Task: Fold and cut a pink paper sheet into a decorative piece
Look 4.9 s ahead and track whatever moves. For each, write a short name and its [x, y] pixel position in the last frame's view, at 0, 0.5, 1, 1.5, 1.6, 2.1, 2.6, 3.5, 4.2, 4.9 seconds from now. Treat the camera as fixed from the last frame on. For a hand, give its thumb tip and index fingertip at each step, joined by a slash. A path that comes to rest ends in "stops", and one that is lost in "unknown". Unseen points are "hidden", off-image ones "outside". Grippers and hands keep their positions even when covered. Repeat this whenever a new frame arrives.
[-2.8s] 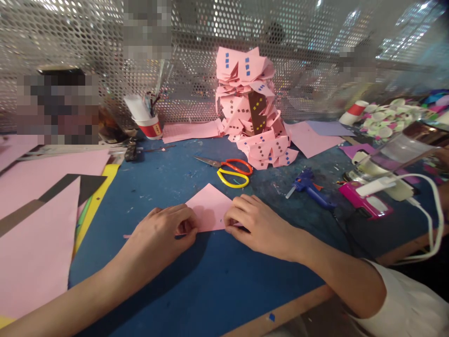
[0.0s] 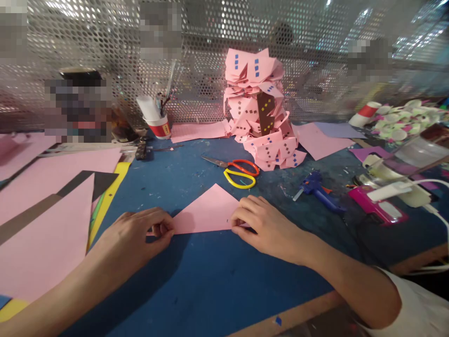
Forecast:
left hand: [170, 230]/[170, 233] [156, 230]/[155, 233] [177, 234]/[180, 230] [177, 231]/[179, 230] [176, 231]/[179, 230] [178, 236]/[182, 230] [179, 235]/[182, 235] [176, 241]/[181, 239] [180, 234]/[176, 237] [179, 231]/[172, 231]
right hand: [236, 226]/[237, 228] [236, 226]/[237, 229] [235, 226]/[238, 228] [231, 231]/[237, 228] [232, 227]/[237, 228] [232, 227]/[237, 232] [230, 232]/[236, 234] [231, 231]/[237, 232] [230, 225]/[243, 227] [235, 224]/[246, 224]

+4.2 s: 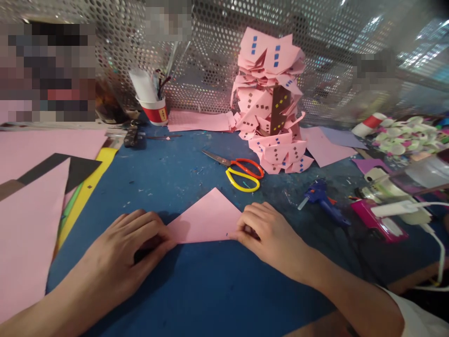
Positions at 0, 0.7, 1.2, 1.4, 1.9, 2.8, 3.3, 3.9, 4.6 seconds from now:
left hand: [174, 242]/[168, 244] [173, 237]/[164, 235] [168, 234]/[163, 233] [167, 235]/[162, 234] [157, 235]/[150, 229] [153, 234]/[154, 232] [165, 257]/[178, 241] [173, 252]/[188, 241] [190, 254]/[202, 243]
right hand: [231, 233]/[245, 236] [236, 232]/[248, 233] [242, 230]/[249, 231] [245, 230]/[250, 230] [252, 230]/[252, 229] [256, 229]/[253, 229] [257, 230]/[253, 231] [256, 229]/[253, 231] [237, 236]/[238, 237]

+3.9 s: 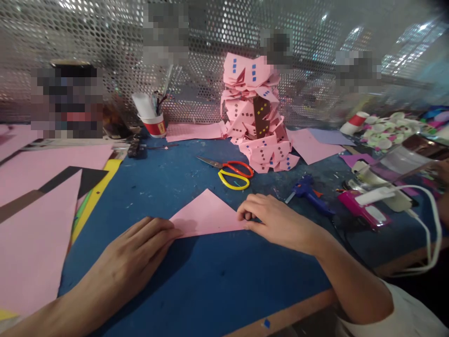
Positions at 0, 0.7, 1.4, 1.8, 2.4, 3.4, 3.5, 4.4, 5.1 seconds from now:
left hand: [169, 244]/[183, 235] [184, 244]/[196, 236] [180, 245]/[198, 237] [184, 250]/[199, 238] [188, 254]/[201, 236] [190, 260]/[200, 241] [191, 260]/[204, 238] [190, 254]/[202, 243] [202, 229]/[203, 230]
right hand: [245, 221]/[243, 224] [227, 228]/[228, 229] [217, 233]/[218, 233] [219, 232]/[213, 232] [222, 234]/[208, 233] [225, 242]/[213, 238] [225, 242]/[214, 237] [218, 234]/[217, 232] [216, 229]/[216, 228]

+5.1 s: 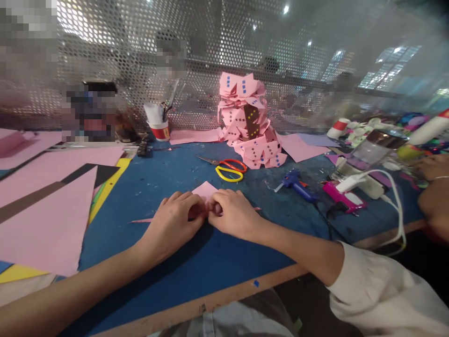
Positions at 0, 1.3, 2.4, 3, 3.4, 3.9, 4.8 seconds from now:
left hand: [201, 212]/[201, 213] [200, 211]/[202, 214] [188, 215]/[200, 215] [187, 217]/[201, 217] [186, 218]/[201, 217] stops
right hand: [213, 213]/[213, 212] [211, 213]/[211, 210] [216, 213]/[210, 211] [218, 213]/[210, 211] [220, 215]/[211, 211] [223, 215]/[209, 211] [228, 213]/[222, 206]

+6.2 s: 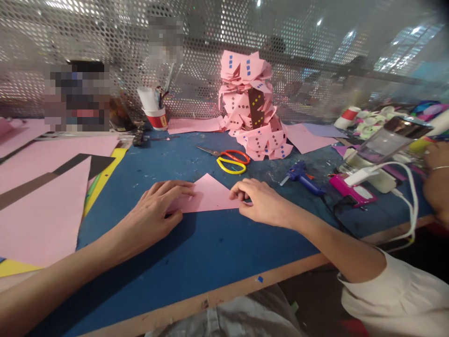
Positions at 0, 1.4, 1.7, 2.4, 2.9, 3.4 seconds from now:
left hand: [178, 210]/[195, 196] [168, 210]/[183, 191] [165, 211]/[181, 191] [149, 212]/[172, 190] [143, 212]/[169, 191] [146, 190]/[160, 182]
right hand: [244, 205]/[234, 200] [254, 204]/[241, 201] [255, 204]/[241, 201] [256, 204]/[241, 202] [257, 204]/[241, 201] [247, 191]/[241, 194]

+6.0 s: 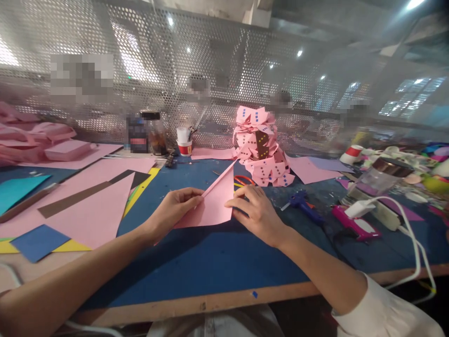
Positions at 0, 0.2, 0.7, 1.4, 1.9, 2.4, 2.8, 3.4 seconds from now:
pink paper triangle: [214, 204] [215, 207] [210, 224] [211, 229] [213, 227] [212, 222] stops
left hand: [208, 198]/[209, 197] [209, 201]/[210, 201] [212, 213]/[215, 215] [212, 217]/[216, 216] [210, 219]/[218, 220] [216, 251]/[228, 238] [216, 252]/[227, 235] [219, 252]/[226, 235]
right hand: [234, 208]/[226, 206] [226, 218]/[227, 213] [221, 223]/[227, 217] [216, 229]/[223, 219] [216, 227]/[224, 219] [220, 220]/[225, 220] [226, 216]/[226, 219] [226, 217]/[226, 219]

